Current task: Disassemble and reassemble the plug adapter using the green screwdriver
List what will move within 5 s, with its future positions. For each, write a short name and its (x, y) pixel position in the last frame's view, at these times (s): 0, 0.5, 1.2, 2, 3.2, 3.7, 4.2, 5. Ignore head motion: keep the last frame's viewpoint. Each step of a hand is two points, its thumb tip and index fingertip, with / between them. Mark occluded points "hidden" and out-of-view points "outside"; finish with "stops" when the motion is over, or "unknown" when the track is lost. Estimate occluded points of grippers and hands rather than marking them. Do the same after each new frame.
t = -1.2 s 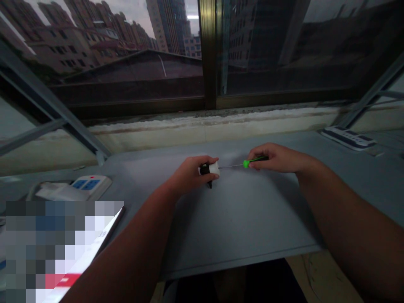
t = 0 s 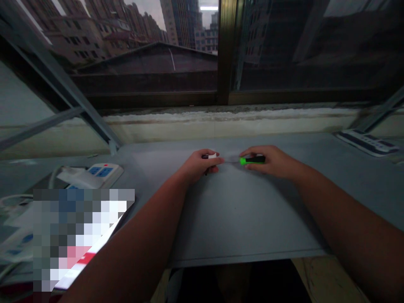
green and black screwdriver: (244, 161) (243, 164) (244, 157) (243, 158) (243, 160) (244, 159) (244, 158) (243, 152)
left hand: (225, 160)/(220, 156) (225, 161)/(220, 156) (219, 150)/(219, 155) (215, 148)/(218, 154) (215, 150)/(219, 155) (215, 152)/(219, 154) (212, 150)/(214, 152) (212, 148)/(212, 153)
right hand: (245, 165)/(241, 162) (247, 161)/(250, 163) (247, 155)/(248, 155) (249, 151)/(249, 153) (245, 158)/(247, 156) (247, 155)/(248, 158) (253, 145)/(252, 154) (259, 140)/(256, 144)

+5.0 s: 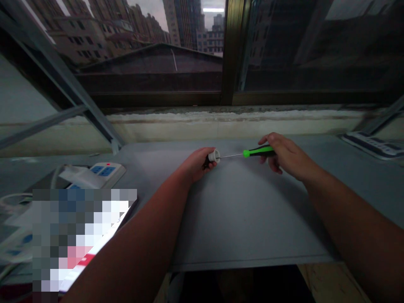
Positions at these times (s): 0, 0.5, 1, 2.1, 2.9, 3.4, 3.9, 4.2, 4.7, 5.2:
green and black screwdriver: (247, 153) (248, 156) (255, 148) (261, 149) (258, 151) (251, 155) (249, 158) stops
black plug adapter body: (206, 162) (207, 161) (207, 161) (211, 163) (211, 164) (212, 166) stops
right hand: (264, 142)/(261, 145) (255, 155)/(257, 146) (262, 148)/(267, 139) (263, 153)/(270, 141) (259, 154)/(270, 148) (253, 161)/(256, 156) (250, 164)/(253, 162) (248, 166)/(251, 173) (254, 167)/(245, 164) (253, 168)/(244, 162)

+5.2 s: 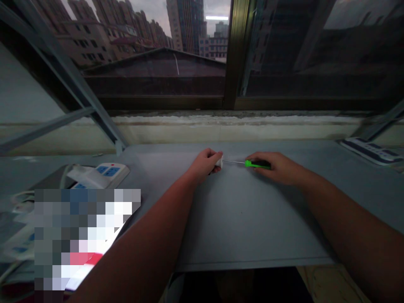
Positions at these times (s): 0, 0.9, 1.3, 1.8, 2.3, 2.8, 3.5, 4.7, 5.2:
green and black screwdriver: (249, 163) (249, 164) (250, 162) (250, 165) (250, 163) (266, 158) (264, 158) (265, 159) (291, 167)
white round socket piece: (220, 162) (220, 160) (220, 161) (221, 162) (221, 160) (227, 163) (237, 169) stops
black plug adapter body: (213, 169) (211, 167) (212, 167) (213, 167) (212, 167) (215, 166) (212, 164) (221, 161) (238, 163)
left hand: (222, 152)/(218, 157) (222, 151)/(217, 157) (223, 151)/(217, 157) (224, 152)/(218, 157) (224, 151)/(215, 157) (227, 154)/(221, 159) (218, 159)/(218, 151) (225, 160)/(224, 150) (242, 174)/(239, 158)
right hand: (255, 171)/(245, 164) (254, 170)/(252, 167) (257, 165)/(251, 162) (254, 169)/(253, 168) (255, 168)/(252, 164) (267, 165)/(267, 164) (269, 163)/(266, 160) (264, 158)/(265, 153) (243, 181)/(239, 158)

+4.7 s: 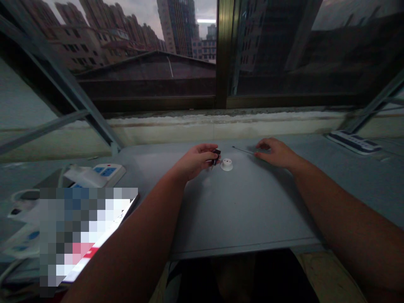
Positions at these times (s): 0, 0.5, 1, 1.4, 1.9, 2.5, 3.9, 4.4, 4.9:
green and black screwdriver: (257, 154) (277, 159) hidden hidden hidden hidden (261, 148) (260, 148) (262, 151)
black plug adapter body: (215, 157) (230, 158) (233, 158) (234, 159) (238, 164) (229, 174) (236, 180) stops
left hand: (218, 156)/(217, 147) (233, 168)/(230, 153) (236, 167)/(234, 153) (237, 166)/(235, 153) (237, 173)/(240, 157) (234, 185)/(231, 176) (241, 194)/(233, 181) stops
right hand: (256, 153)/(257, 149) (235, 174)/(231, 154) (237, 168)/(239, 156) (238, 167)/(240, 156) (242, 160)/(232, 153) unknown

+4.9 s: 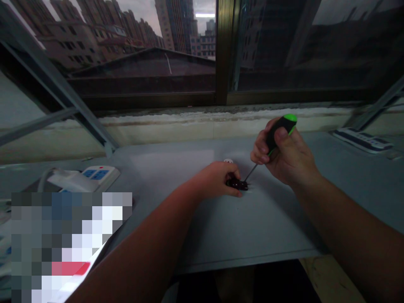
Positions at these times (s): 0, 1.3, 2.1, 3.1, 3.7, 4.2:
right hand: (276, 128)/(270, 133) (274, 128)/(269, 134) (274, 137)/(273, 126) (289, 120)/(272, 124) (297, 112)/(268, 123) (298, 111)/(274, 119)

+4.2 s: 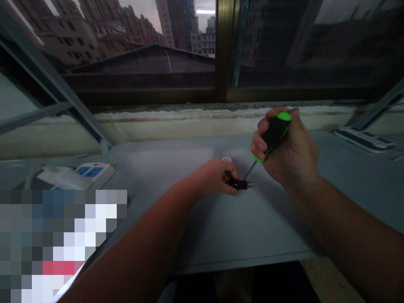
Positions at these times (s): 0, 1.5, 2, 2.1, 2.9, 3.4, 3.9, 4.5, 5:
green and black screwdriver: (266, 146) (267, 145) (288, 139) (295, 135) hidden hidden hidden hidden hidden
left hand: (238, 198)/(236, 184) (238, 197)/(238, 184) (237, 197)/(238, 184) (237, 197)/(239, 183) (237, 196)/(236, 175) (237, 195)/(236, 175) (236, 195)/(234, 180) (236, 194)/(237, 174) (235, 193)/(238, 172)
right hand: (302, 105)/(276, 115) (298, 109)/(279, 115) (341, 90)/(307, 98) (332, 93)/(312, 99) (239, 194)/(238, 182) (239, 192)/(235, 185) (241, 191)/(236, 184) stops

